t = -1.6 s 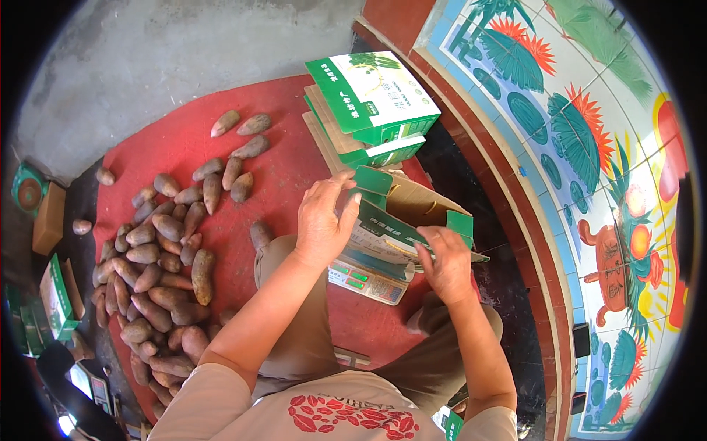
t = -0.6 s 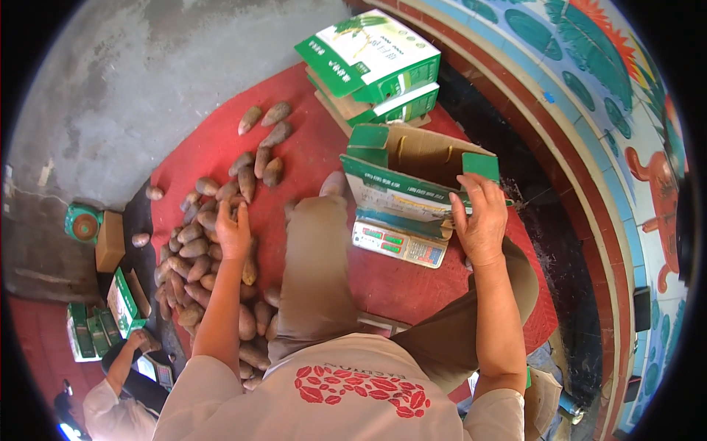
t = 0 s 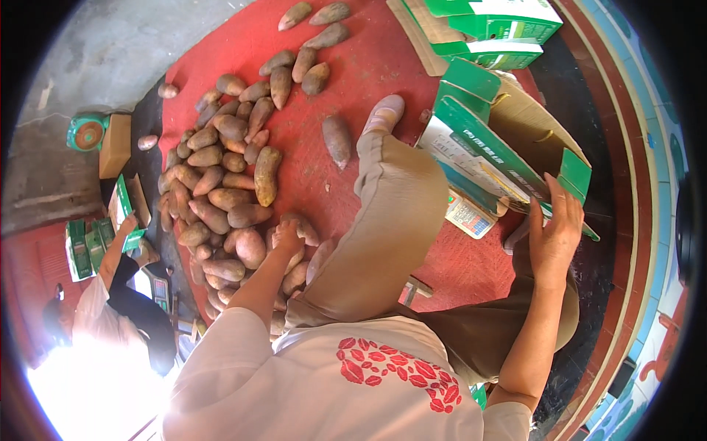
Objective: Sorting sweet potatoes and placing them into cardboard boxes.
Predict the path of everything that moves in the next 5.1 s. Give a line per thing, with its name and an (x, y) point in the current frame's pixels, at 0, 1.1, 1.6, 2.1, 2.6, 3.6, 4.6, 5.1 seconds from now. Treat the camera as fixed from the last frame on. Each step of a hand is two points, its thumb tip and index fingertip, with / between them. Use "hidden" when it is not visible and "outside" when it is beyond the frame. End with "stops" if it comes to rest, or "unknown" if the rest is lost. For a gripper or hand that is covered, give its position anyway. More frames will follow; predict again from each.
open green and white cardboard box: (503, 149) (499, 141) (497, 144) (502, 146) (510, 152) (519, 160) (522, 156) (524, 166)
large round sweet potato: (251, 247) (241, 239) (256, 253) (277, 252) (282, 257) (424, 94) hidden hidden
left hand: (304, 241)/(298, 220) (262, 251)/(258, 237) (263, 256)/(251, 233) (276, 251)/(262, 238) (284, 272)/(271, 245) (419, 133)/(398, 66) (500, 162)/(486, 141) (499, 156)/(494, 142)
right hand: (540, 200)/(551, 176) (544, 198)/(553, 177) (545, 198)/(553, 177) (546, 197)/(556, 178) (536, 200)/(549, 180) (524, 188)/(534, 187) (509, 184)/(519, 178) (523, 180)/(521, 182)

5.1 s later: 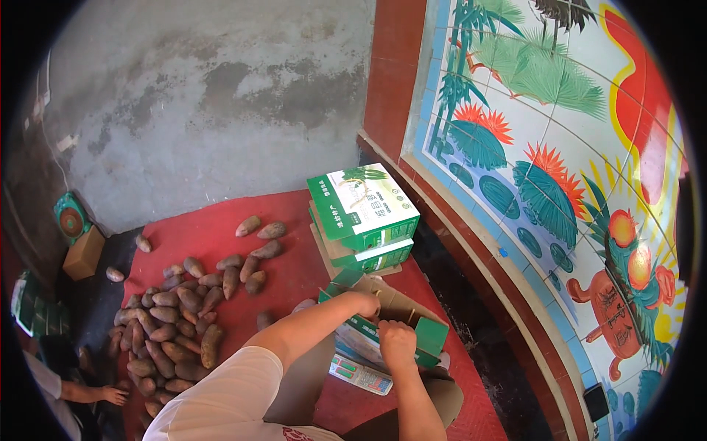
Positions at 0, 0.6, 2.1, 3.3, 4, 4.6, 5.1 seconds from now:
open green and white cardboard box: (384, 322) (381, 314) (375, 312) (373, 313) (378, 312) (385, 312) (385, 312)
long tapered sweet potato: hidden hidden hidden (222, 427) (316, 284) hidden hidden
left hand: (377, 325)/(375, 318) (350, 319)/(354, 312) (221, 434)/(219, 431) (225, 435)/(216, 424) (312, 296)/(306, 280) (383, 312)/(378, 287) (366, 299)/(367, 285)
right hand: (386, 331)/(385, 332) (384, 325)/(389, 325) (399, 330)/(404, 320) (395, 328)/(400, 319) (384, 329)/(391, 323) (381, 328)/(386, 322) (384, 329)/(389, 327)

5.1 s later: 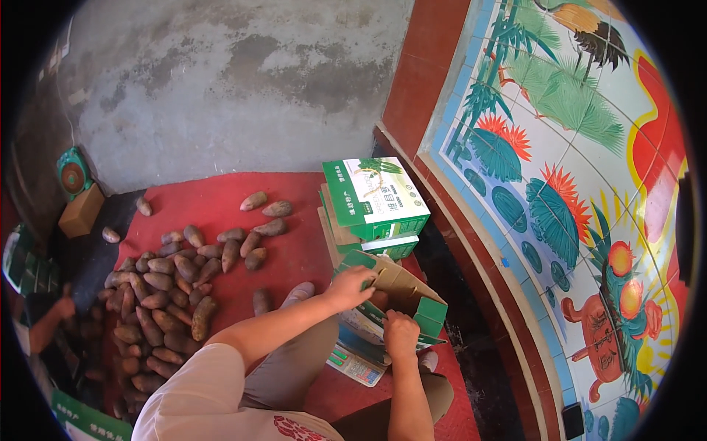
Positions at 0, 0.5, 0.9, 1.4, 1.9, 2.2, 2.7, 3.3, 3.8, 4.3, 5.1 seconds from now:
open green and white cardboard box: (389, 305) (371, 299) (376, 302) (373, 302) (367, 299) (376, 303) (386, 308) (382, 305) (376, 301) stops
oval brown sweet potato: hidden hidden (212, 391) (212, 391) (206, 393) (236, 334) (359, 275) (375, 300) (375, 300) hidden hidden
left hand: (373, 290)/(376, 276) (224, 368)/(221, 359) (224, 411)/(221, 403) (226, 420)/(223, 412) (216, 400)/(215, 388) (244, 339)/(233, 319) (356, 281)/(344, 258) (335, 289)/(337, 279) (213, 383)/(214, 382) (218, 416)/(219, 415) (243, 418)/(241, 404)
right hand: (385, 322)/(391, 321) (381, 319)/(387, 316) (394, 325)/(398, 319) (396, 325)/(401, 319) (387, 322)/(391, 314) (389, 325)/(394, 320) (382, 325)/(389, 322) (381, 326)/(387, 323) (385, 324)/(391, 317) (395, 326)/(400, 320) (401, 326)/(405, 319)

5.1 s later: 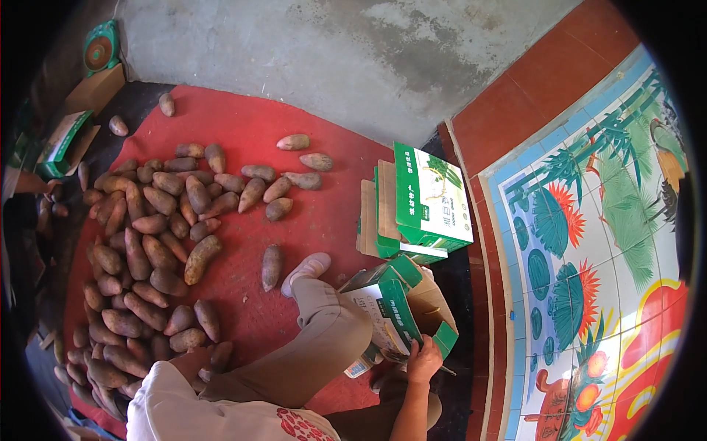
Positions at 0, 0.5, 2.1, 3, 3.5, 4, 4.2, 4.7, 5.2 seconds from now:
open green and white cardboard box: (398, 310) (398, 309) (401, 312) (408, 318) (411, 318) (408, 315) (406, 312) stops
plump brown sweet potato: (221, 356) (223, 351) (229, 318) (359, 259) (424, 316) (415, 325) hidden hidden hidden
left hand: (211, 371)/(211, 355) (224, 371)/(218, 348) (238, 329)/(228, 308) (356, 271)/(347, 239) (424, 323)/(431, 302) (320, 281)/(320, 267) (238, 311)/(239, 297) (212, 363)/(214, 339) (206, 368)/(210, 343)
right hand: (418, 342)/(424, 337) (416, 343)/(423, 337) (412, 343)/(419, 337) (404, 339)/(411, 338) (404, 338)/(411, 335) (404, 339)/(410, 337) (404, 337)/(411, 335) (411, 343)/(417, 338) (413, 344)/(419, 338)

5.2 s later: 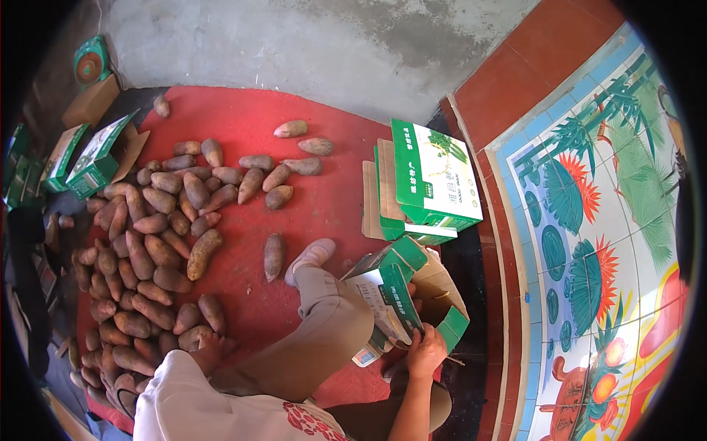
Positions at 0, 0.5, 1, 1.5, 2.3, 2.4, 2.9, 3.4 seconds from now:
open green and white cardboard box: (405, 297) (407, 296) (413, 301) (415, 302) stops
long purplish sweet potato: (212, 313) (212, 313) (212, 313) (210, 311) (216, 317) (222, 322) (406, 270) (440, 324)
left hand: (215, 362)/(218, 337) (213, 362)/(216, 335) (227, 350)/(216, 327) (227, 337)/(218, 309) (237, 332)/(213, 310) (236, 322)/(214, 303) (381, 276)/(371, 238) (434, 309)/(445, 281)

